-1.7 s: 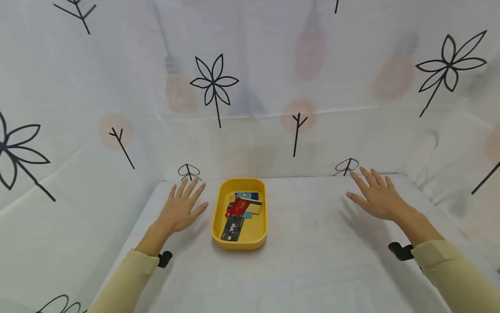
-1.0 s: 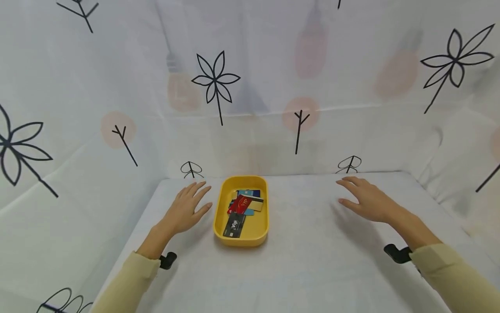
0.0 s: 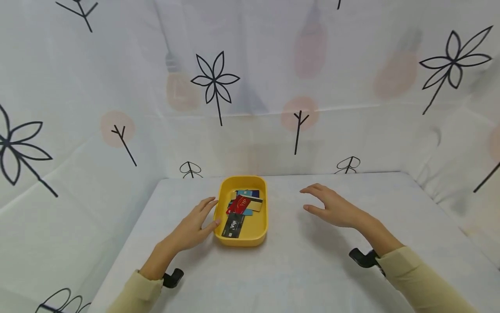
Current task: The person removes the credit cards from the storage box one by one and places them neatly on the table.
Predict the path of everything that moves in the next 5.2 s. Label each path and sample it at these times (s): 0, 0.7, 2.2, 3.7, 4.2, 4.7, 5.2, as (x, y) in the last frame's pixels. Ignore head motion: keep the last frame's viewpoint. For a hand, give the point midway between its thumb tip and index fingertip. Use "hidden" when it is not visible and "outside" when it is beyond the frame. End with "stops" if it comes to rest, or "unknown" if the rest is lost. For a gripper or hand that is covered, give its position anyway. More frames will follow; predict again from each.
left hand: (227, 211) (231, 220) stops
right hand: (309, 201) (288, 206) (250, 212) (239, 223) (239, 227) (239, 221) (241, 221)

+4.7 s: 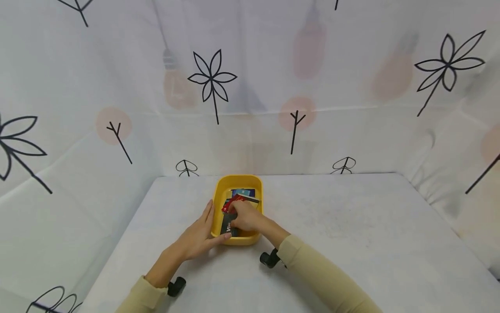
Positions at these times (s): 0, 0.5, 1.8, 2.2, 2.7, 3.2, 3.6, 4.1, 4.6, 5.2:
black VIP card: (230, 224) (234, 224) (248, 216) (253, 212) (259, 209) (267, 205) (274, 202) (279, 198) (284, 195) (284, 190)
right hand: (235, 221) (236, 220) (258, 209) (264, 206) (273, 204) (281, 200) (288, 198) (293, 193) (298, 191) (297, 186)

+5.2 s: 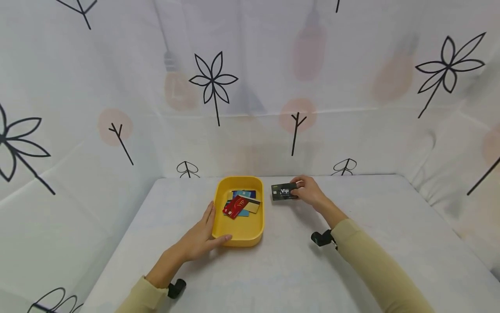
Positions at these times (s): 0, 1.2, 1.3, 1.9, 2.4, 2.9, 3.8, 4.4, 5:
right hand: (298, 188) (296, 189) (296, 190) (296, 191) (295, 192) (297, 191) (294, 189) (284, 192) (270, 197)

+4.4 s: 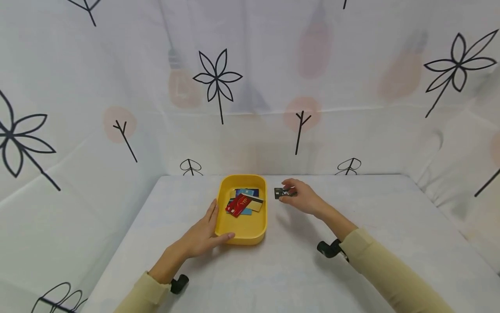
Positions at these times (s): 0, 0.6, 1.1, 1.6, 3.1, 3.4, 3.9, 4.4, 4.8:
right hand: (288, 191) (273, 197) (261, 200) (247, 198) (246, 205) (249, 203) (248, 200) stops

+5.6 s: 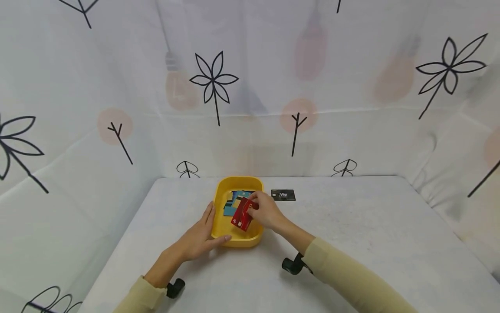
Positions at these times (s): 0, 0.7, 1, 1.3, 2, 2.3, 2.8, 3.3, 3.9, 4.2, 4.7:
red VIP card: (245, 214) (254, 217) (257, 217) (259, 216) (264, 214) (271, 211) (285, 205) (297, 201) (309, 198) (312, 196) (313, 193)
right hand: (255, 205) (263, 208) (267, 208) (269, 206) (276, 209) (283, 205) (297, 200) (309, 197) (320, 193) (325, 191) (326, 187)

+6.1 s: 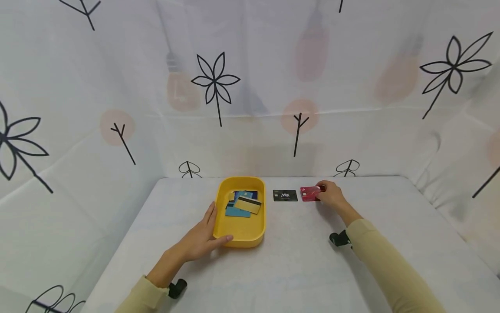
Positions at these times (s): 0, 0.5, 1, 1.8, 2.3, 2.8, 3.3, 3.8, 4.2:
right hand: (325, 191) (325, 192) (325, 192) (325, 193) (329, 194) (318, 195) (304, 197) (293, 200) (281, 201)

